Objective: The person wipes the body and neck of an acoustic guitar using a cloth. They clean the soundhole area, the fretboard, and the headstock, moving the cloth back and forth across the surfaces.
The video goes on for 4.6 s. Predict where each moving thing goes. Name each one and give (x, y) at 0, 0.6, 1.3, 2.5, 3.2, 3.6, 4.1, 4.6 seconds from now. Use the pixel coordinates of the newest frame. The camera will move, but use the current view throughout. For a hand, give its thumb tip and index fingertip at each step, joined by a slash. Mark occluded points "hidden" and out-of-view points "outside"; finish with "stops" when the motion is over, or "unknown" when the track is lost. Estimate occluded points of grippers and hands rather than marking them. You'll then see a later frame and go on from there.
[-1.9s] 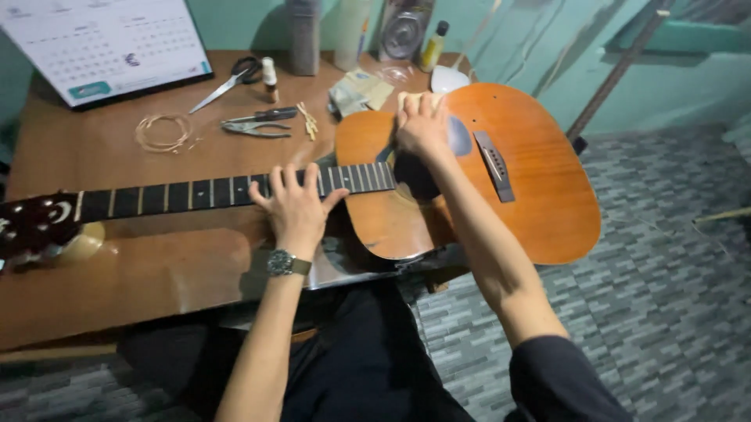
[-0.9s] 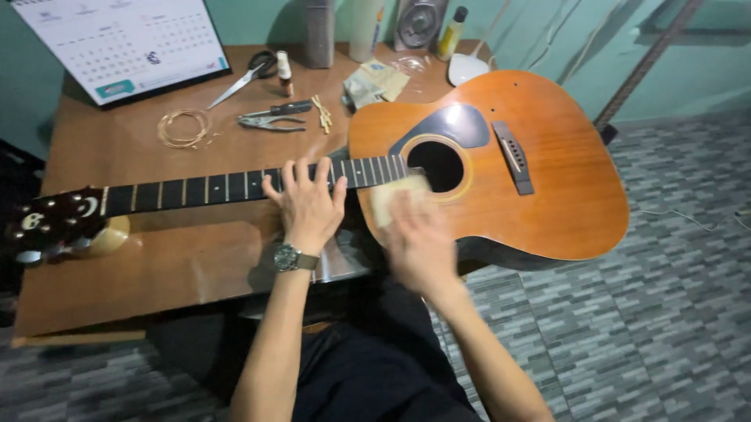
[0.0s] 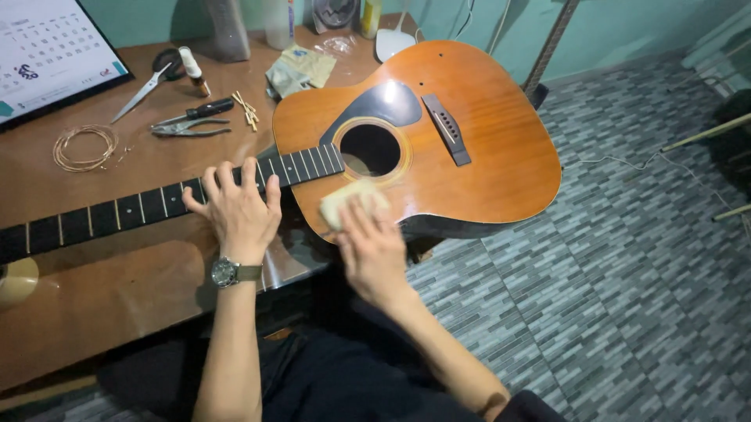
pale yellow cloth: (351, 205) (372, 190) (513, 156) (322, 79) (372, 75) (402, 135) (307, 124) (417, 145)
right hand: (351, 232)/(355, 206) (374, 222)/(368, 196) (502, 155)/(508, 140) (322, 102)/(317, 93) (358, 95)/(361, 82) (386, 155)/(391, 129) (331, 143)/(309, 126) (406, 169)/(407, 140)

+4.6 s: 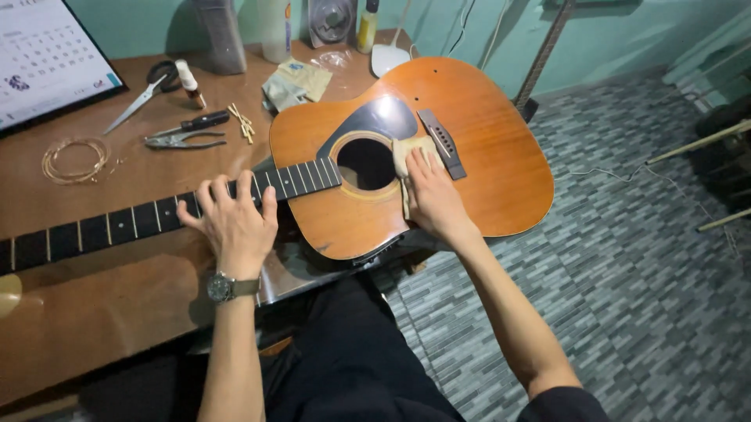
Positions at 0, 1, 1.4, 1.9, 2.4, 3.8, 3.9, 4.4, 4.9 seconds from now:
pale yellow cloth: (414, 158) (393, 98) (498, 180) (455, 67) (529, 173) (254, 161) (315, 150) (327, 167) (351, 198)
left hand: (270, 190)/(248, 176) (274, 191)/(256, 177) (271, 189)/(250, 178) (274, 189)/(253, 179) (280, 190)/(250, 180) (24, 258)/(18, 278) (26, 252)/(19, 271) (35, 255)/(27, 276) (29, 262)/(12, 283)
right hand: (404, 182)/(405, 153) (380, 121)/(387, 99) (478, 192)/(485, 172) (444, 80)/(442, 60) (501, 188)/(517, 163) (259, 192)/(247, 182) (311, 183)/(302, 161) (311, 202)/(316, 167) (335, 233)/(337, 199)

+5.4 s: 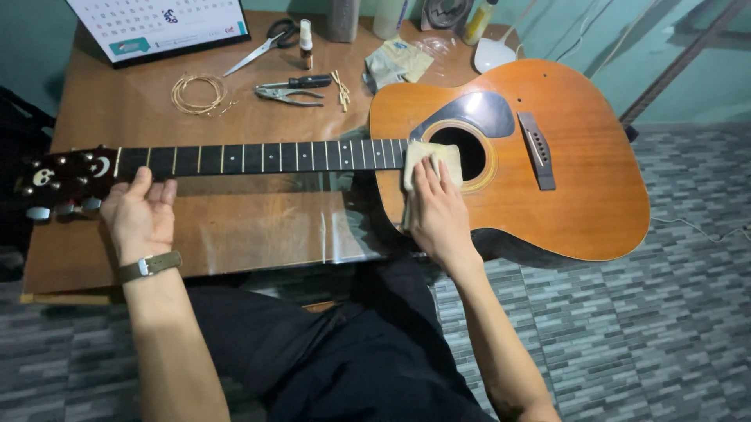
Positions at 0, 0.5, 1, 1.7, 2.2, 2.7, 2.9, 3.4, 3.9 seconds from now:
pale yellow cloth: (431, 164) (437, 175) (283, 140) (317, 144) (119, 146) outside (42, 186) (0, 140) (254, 144)
acoustic guitar: (422, 154) (425, 158) (420, 159) (419, 155) (398, 168) (377, 181) (386, 181) (418, 166) (423, 160)
left hand: (151, 176)/(133, 190) (149, 177)/(132, 191) (144, 168)/(149, 176) (125, 172)/(146, 180) (91, 197)/(127, 177) (118, 178)/(126, 181) (123, 186)/(130, 185) (172, 175)/(173, 173) (138, 181)/(124, 186)
right hand: (410, 192)/(417, 164) (411, 203)/(419, 173) (296, 194)/(272, 156) (301, 191)/(298, 152) (126, 195)/(103, 173) outside (33, 222)/(31, 192) (47, 172)/(46, 168) (263, 183)/(244, 155)

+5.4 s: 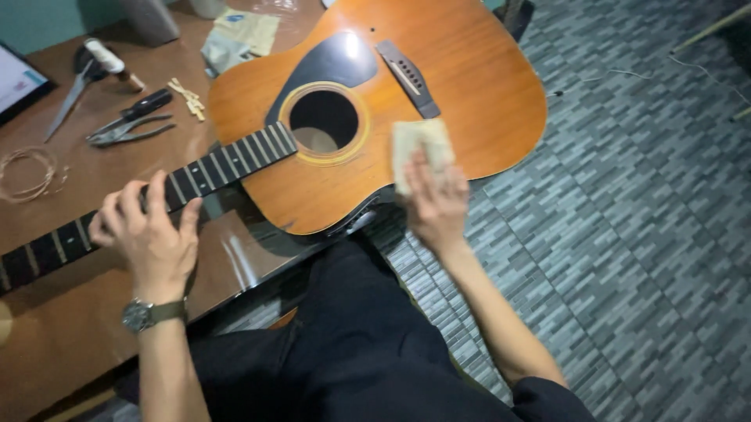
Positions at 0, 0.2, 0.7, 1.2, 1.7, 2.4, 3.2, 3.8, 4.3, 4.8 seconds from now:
pale yellow cloth: (420, 150) (516, 127) (500, 94) (415, 30) (451, 1) (246, 65) (362, 28) (225, 70) (373, 71) (299, 183)
acoustic guitar: (292, 138) (293, 137) (294, 136) (287, 131) (290, 131) (286, 130) (279, 134) (274, 140) (275, 136) (282, 138)
left hand: (198, 196)/(163, 177) (200, 196)/(165, 176) (200, 193)/(166, 173) (196, 190)/(160, 171) (201, 192)/(162, 170) (200, 195)/(162, 169) (199, 197)/(158, 172) (192, 199)/(152, 175) (190, 196)/(147, 173) (107, 214)/outside
right hand: (402, 195)/(409, 163) (504, 158)/(514, 130) (481, 120)/(491, 91) (419, 59)/(409, 37) (441, 24)/(440, 4) (250, 117)/(227, 77) (324, 56)/(339, 37) (210, 116)/(196, 69) (316, 100)/(339, 61) (272, 202)/(281, 160)

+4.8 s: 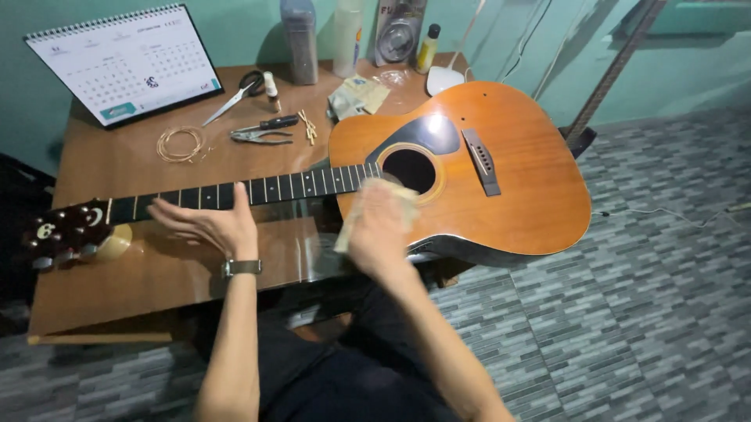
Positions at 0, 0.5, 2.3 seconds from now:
pale yellow cloth: (380, 211) (397, 198) (555, 220)
left hand: (241, 188)/(156, 197) (230, 184)/(194, 191) (225, 173)/(240, 202)
right hand: (355, 218)/(373, 190) (385, 197)/(388, 157) (540, 222)/(557, 199)

